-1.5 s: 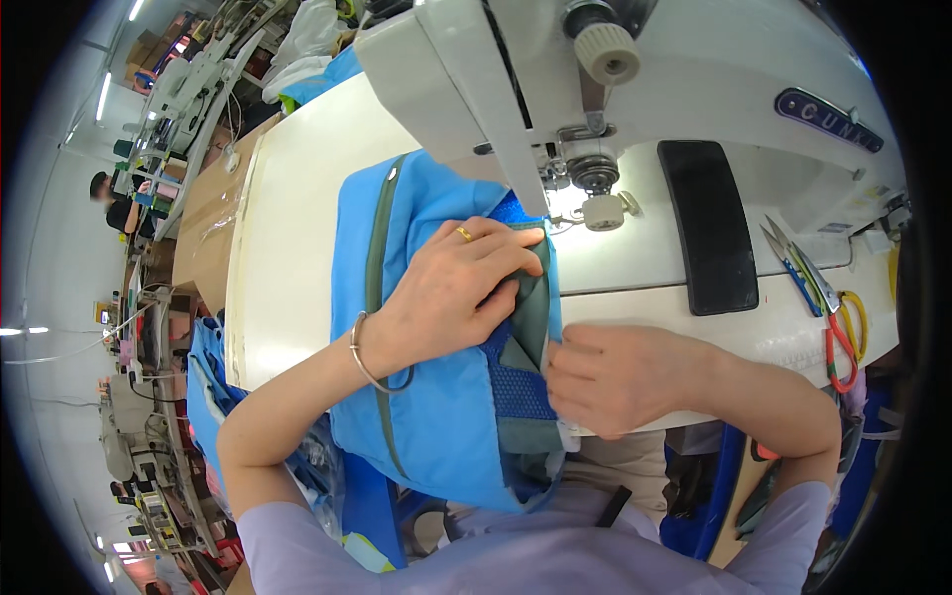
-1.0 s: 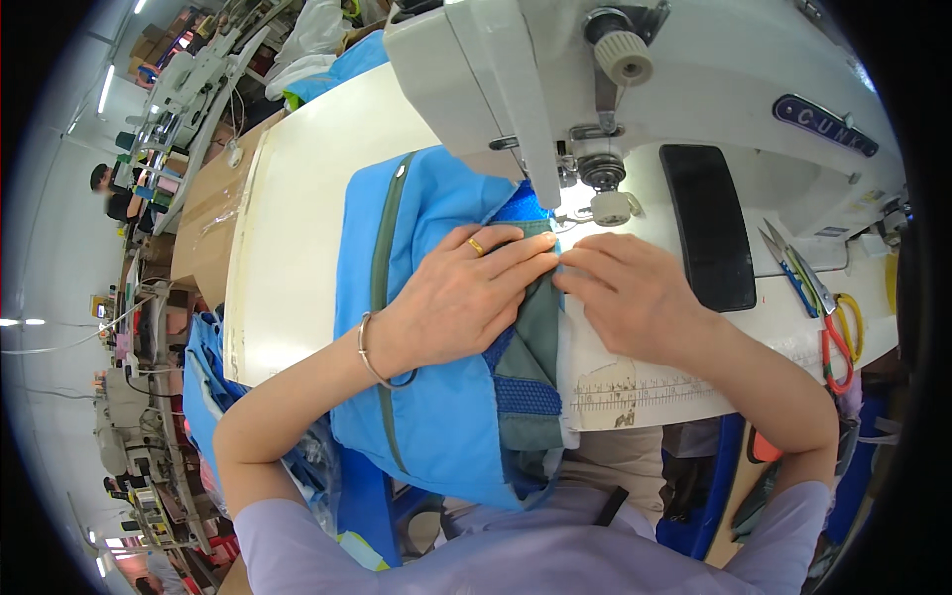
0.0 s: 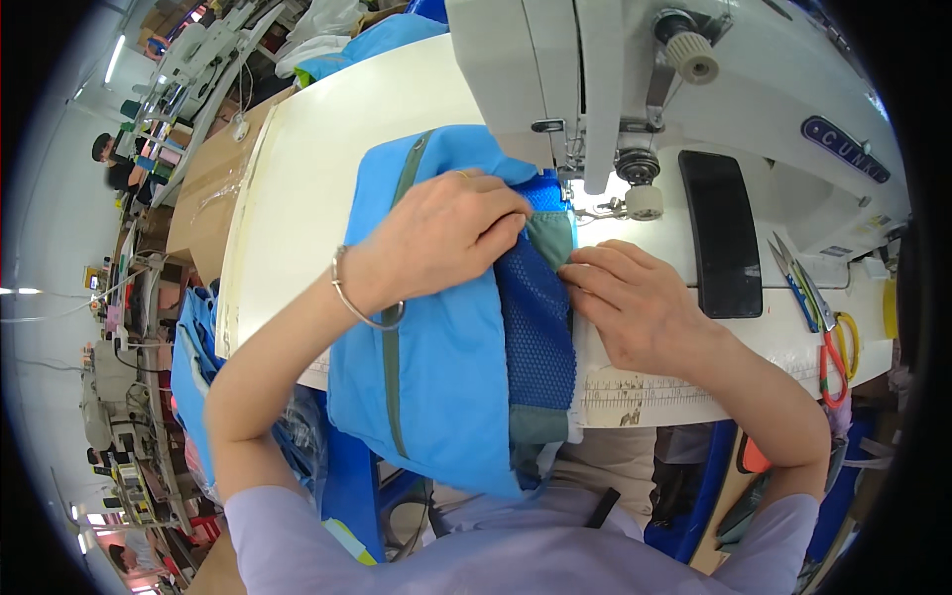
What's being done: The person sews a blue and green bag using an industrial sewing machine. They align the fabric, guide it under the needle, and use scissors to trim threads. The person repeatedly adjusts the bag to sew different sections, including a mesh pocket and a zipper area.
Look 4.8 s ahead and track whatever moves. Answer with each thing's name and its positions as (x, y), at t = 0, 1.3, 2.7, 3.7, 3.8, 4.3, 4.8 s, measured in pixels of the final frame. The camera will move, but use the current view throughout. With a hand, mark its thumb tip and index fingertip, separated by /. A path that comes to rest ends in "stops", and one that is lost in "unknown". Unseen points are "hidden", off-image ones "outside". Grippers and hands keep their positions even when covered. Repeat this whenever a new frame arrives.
left hand: (516, 226)/(524, 213) (528, 239)/(535, 219) (539, 250)/(549, 222) (541, 207)/(542, 199) (542, 206)/(539, 199) (547, 207)/(546, 199) (524, 236)/(555, 214)
right hand: (593, 314)/(572, 287) (582, 289)/(580, 267) (582, 249)/(585, 229) (561, 320)/(531, 268) (556, 323)/(533, 277) (544, 330)/(521, 289) (539, 350)/(517, 313)

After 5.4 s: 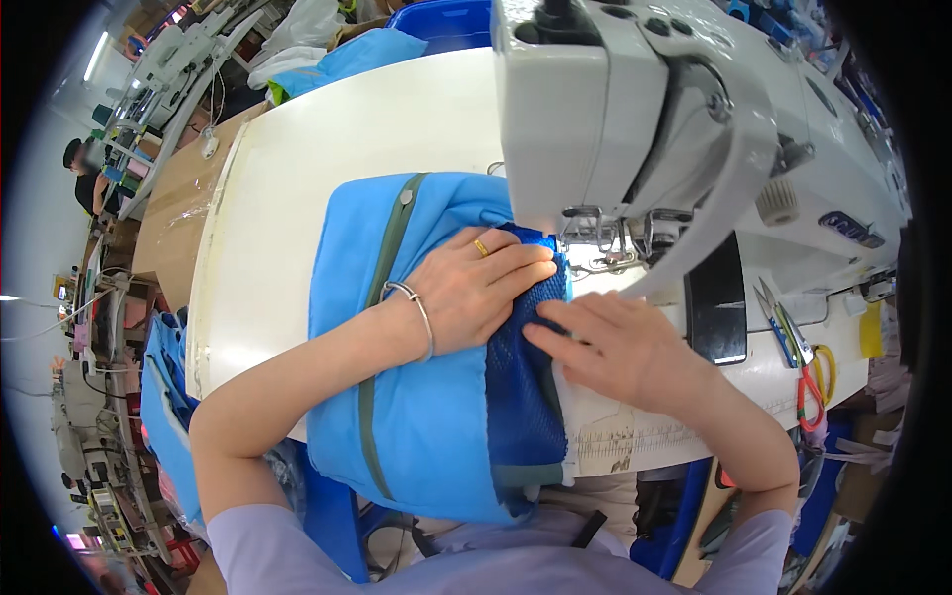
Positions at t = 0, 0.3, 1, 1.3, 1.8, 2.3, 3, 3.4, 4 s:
blue and green bag with mesh pocket: (439, 350) (432, 346) (436, 343) (440, 339) (442, 341) (447, 343) (447, 372) (428, 381) (401, 409)
left hand: (508, 294)/(547, 266) (511, 298)/(546, 271) (513, 283)/(548, 259) (516, 285)/(547, 263) (514, 281)/(546, 257) (511, 291)/(544, 283) (423, 375)/(467, 339) (396, 319)/(409, 267) (522, 402)/(541, 373)
right hand: (571, 370)/(541, 331) (565, 363)/(547, 339) (575, 350)/(562, 329) (581, 348)/(569, 331) (579, 344)/(565, 325) (574, 348)/(562, 329) (593, 486)/(586, 473) (459, 507)/(453, 471) (423, 557)/(413, 528)

